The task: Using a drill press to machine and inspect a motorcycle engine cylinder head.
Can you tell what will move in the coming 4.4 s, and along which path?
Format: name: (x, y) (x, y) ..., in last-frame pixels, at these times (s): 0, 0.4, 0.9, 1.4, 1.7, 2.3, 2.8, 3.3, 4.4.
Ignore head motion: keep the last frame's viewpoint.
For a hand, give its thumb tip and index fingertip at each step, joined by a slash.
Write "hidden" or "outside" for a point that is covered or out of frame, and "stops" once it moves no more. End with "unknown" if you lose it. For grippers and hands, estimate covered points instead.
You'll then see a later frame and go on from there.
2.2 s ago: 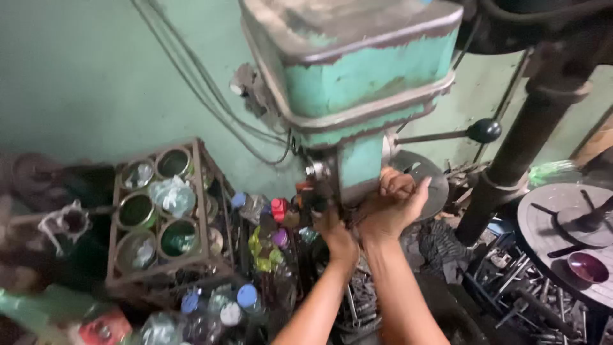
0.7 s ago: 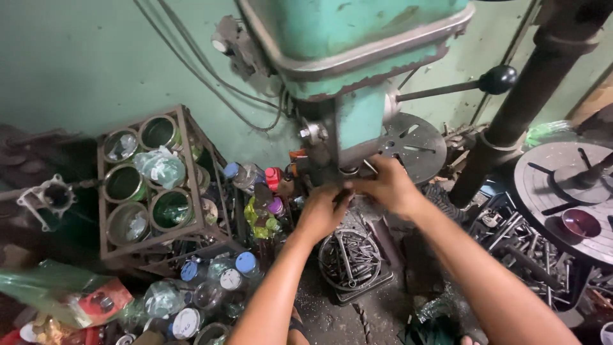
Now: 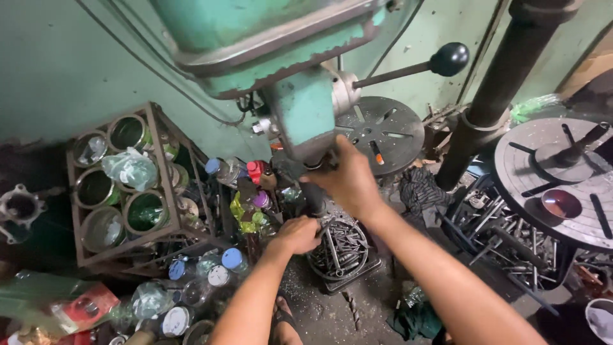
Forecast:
metal chuck key: (332, 156) (396, 174) (422, 190) (461, 173) (487, 182) (455, 185) (406, 191) (400, 197) (341, 189)
left hand: (319, 240)/(311, 241) (313, 245)/(309, 247) (328, 236)/(329, 234) (337, 240)/(339, 232) (341, 238)/(343, 230) (337, 232)/(336, 231) (344, 266)/(341, 259) (343, 268)/(343, 261) (316, 236)/(319, 211)
right hand: (292, 179)/(320, 152) (378, 180)/(383, 181) (408, 193)/(409, 186) (448, 177)/(441, 168) (474, 183)/(475, 182) (444, 187)/(447, 185) (395, 194)/(401, 198) (394, 203)/(392, 197) (325, 198)/(321, 194)

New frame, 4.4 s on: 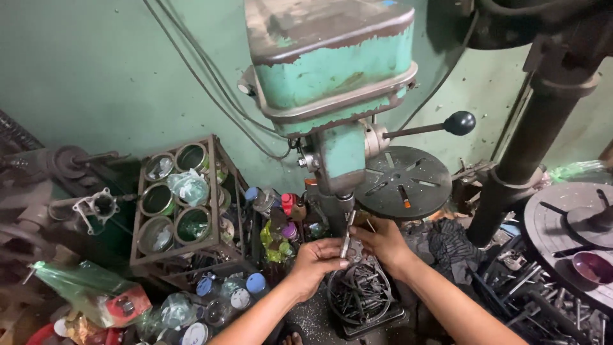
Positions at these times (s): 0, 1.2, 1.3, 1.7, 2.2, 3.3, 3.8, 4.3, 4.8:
left hand: (343, 267)/(348, 244) (343, 221)/(330, 196) (363, 215)/(339, 184) (346, 209)/(325, 176) (361, 222)/(338, 180) (295, 187)/(307, 197) (370, 204)/(358, 170) (378, 206)/(365, 181) (378, 193)/(369, 188)
right hand: (354, 233)/(351, 229) (354, 225)/(351, 215) (358, 229)/(351, 227) (351, 224)/(349, 223) (352, 222)/(348, 221) (350, 226)/(355, 218) (349, 225)/(353, 217) (351, 228)/(352, 218) (354, 228)/(348, 221)

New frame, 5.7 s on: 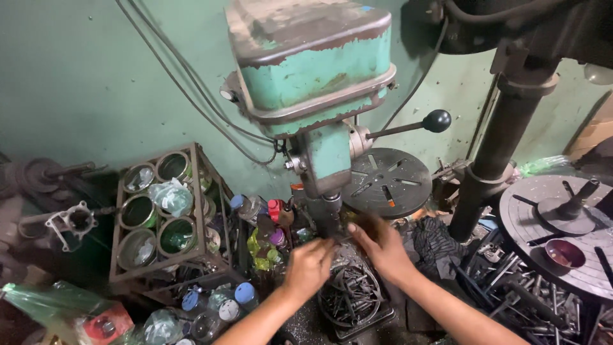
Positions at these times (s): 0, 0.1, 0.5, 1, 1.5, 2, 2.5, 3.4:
left hand: (333, 246)/(339, 243) (337, 247)/(341, 241) (334, 241)/(336, 231) (334, 236)/(341, 233) (333, 237)/(339, 246) (329, 229)/(332, 235) (323, 230)/(326, 241) (323, 237)/(327, 248)
right hand: (350, 229)/(350, 222) (347, 226)/(347, 226) (345, 209)/(345, 217) (343, 192)/(331, 197) (339, 206)/(341, 195) (344, 190)/(337, 182) (348, 193)/(337, 198) (342, 203)/(338, 206)

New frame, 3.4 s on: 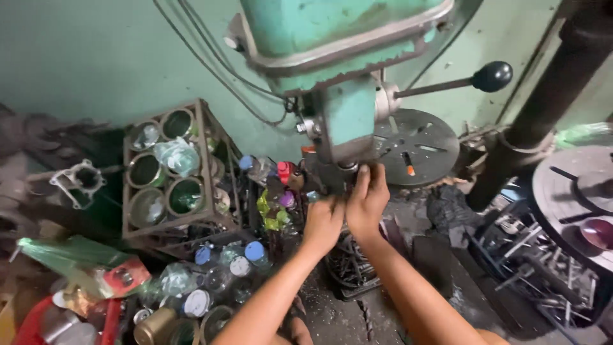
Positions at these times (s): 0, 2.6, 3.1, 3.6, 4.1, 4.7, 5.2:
motorcycle cylinder head: hidden outside (363, 277) (367, 276) (371, 256) (358, 249) (368, 250)
left hand: (344, 203)/(346, 215) (436, 271)/(441, 247) (343, 279)/(358, 257) (358, 264)/(368, 253) (370, 255)/(364, 244) (345, 239)/(343, 232) (347, 242)/(354, 224)
right hand: (367, 168)/(362, 171) outside (392, 283)/(377, 249) (390, 303)/(380, 241) (378, 276)/(382, 260) (437, 263)/(434, 252) (432, 258)/(396, 261)

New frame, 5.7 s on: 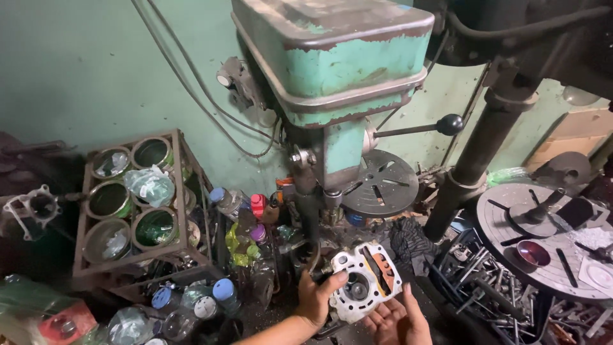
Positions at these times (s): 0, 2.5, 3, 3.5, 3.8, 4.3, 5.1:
thin steel rod: hidden (356, 299) (369, 289) (342, 281) (324, 276) (295, 254) (276, 250)
small brown oil bottle: (272, 211) (272, 211) (272, 211) (286, 226) (286, 241) (236, 225) (250, 225)
right hand: (408, 290)/(373, 285) (373, 309)/(367, 305) (381, 314)/(377, 312) (363, 311)/(359, 308) (341, 298)/(336, 293) (302, 271)/(301, 264) (282, 268)/(279, 262)

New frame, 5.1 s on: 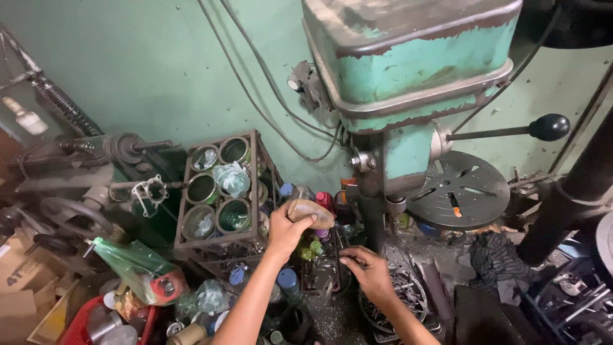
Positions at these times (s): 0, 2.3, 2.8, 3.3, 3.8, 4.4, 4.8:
motorcycle cylinder head: hidden hidden hidden outside (468, 293) stops
thin steel rod: (338, 243) hidden hidden hidden (495, 325) (465, 311) (475, 312)
small brown oil bottle: (311, 214) hidden hidden hidden hidden (377, 220) (377, 220)

